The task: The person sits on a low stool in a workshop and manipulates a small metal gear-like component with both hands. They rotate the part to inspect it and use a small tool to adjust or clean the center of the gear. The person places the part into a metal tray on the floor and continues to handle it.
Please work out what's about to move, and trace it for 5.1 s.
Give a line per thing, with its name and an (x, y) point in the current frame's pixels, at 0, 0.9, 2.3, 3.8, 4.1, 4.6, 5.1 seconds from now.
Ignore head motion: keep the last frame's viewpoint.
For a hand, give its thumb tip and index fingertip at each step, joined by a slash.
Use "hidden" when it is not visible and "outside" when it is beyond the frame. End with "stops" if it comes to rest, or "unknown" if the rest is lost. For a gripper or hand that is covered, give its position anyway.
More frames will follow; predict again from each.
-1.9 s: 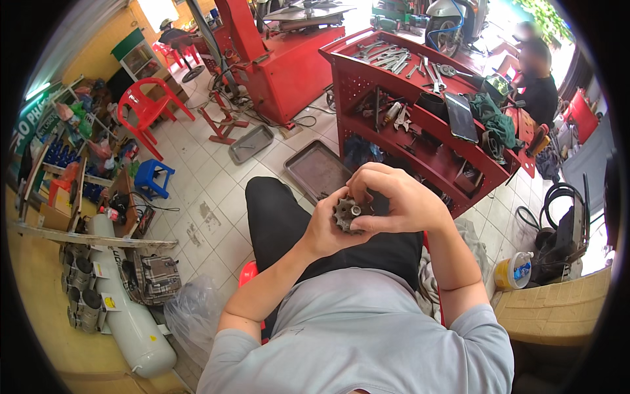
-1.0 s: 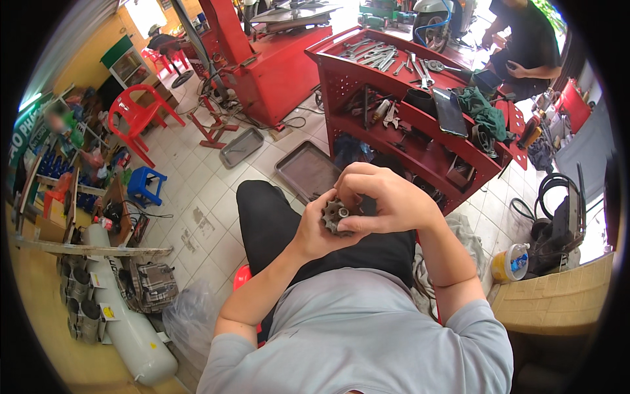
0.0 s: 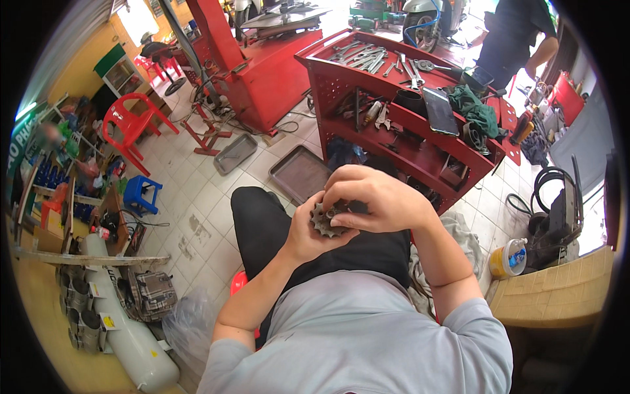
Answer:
metal cylindrical assembly with gear: (329, 219) (329, 219) (330, 220) (317, 190) (298, 163) (290, 150) (286, 151)
left hand: (353, 233)/(343, 201) (354, 235)/(344, 202) (354, 236)/(345, 204) (339, 205)/(328, 176) (317, 176)/(309, 152) (280, 135)/(283, 140) (273, 137)/(279, 139)
right hand: (338, 222)/(334, 200) (423, 118)/(454, 99) (425, 109)/(452, 92) (329, 180)/(317, 169) (304, 161)/(302, 153) (300, 148)/(304, 151) (294, 164)/(304, 153)

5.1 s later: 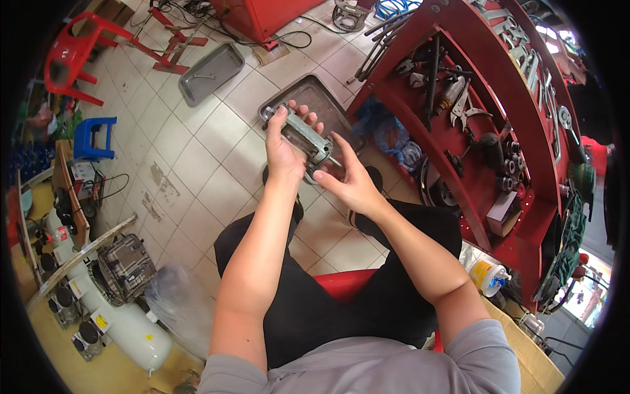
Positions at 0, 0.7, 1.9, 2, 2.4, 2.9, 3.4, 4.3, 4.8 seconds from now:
metal cylindrical assembly with gear: (303, 136) (333, 149) (335, 145) (333, 145) (333, 149) (326, 143) (339, 140) (321, 131) (305, 117)
left hand: (279, 106)/(291, 104) (331, 136)/(343, 117) (315, 115)/(321, 115) (316, 115)/(321, 115) (317, 114)/(317, 116) (316, 113)/(315, 115) (311, 119)/(348, 123) (323, 126)/(333, 119) (309, 114)/(317, 105)
right hand: (316, 172)/(333, 135) (320, 173)/(324, 152) (347, 131)/(345, 156) (346, 131)/(343, 155) (337, 136)/(328, 150) (326, 153)/(330, 150) (355, 128)/(333, 132) (388, 111)/(349, 121) (348, 142)/(346, 143)

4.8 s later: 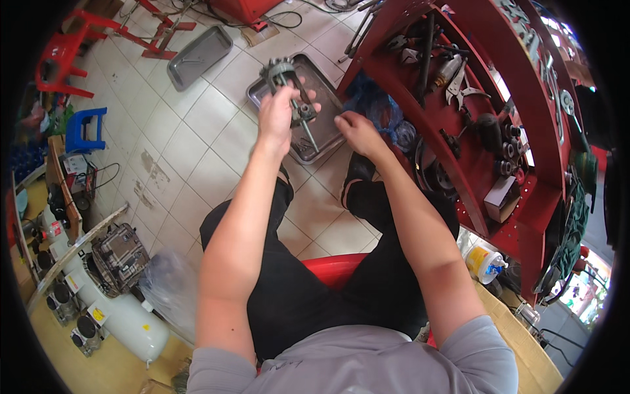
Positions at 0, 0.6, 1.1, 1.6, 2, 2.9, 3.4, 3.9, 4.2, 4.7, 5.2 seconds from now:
metal cylindrical assembly with gear: (289, 94) (280, 87) (322, 93) (274, 96) (284, 127) (298, 124) stops
small silver bolt: hidden hidden hidden (328, 91) (317, 161) (317, 144) (316, 148) stops
left hand: (293, 90)/(302, 81) (282, 84)/(294, 79) (327, 96)/(335, 93) (279, 97)/(289, 87) (290, 131)/(298, 118) (301, 124)/(307, 114) (303, 126)/(308, 117) (302, 124)/(310, 113) stops
right hand: (337, 120)/(336, 121) (322, 157)/(324, 155) (328, 154)/(332, 149) (333, 100)/(333, 98) (334, 166)/(332, 146) (324, 148)/(318, 134) (323, 152)/(339, 142) (326, 154)/(321, 137) (322, 160)/(326, 144) (319, 165)/(326, 146) (318, 167)/(323, 147)

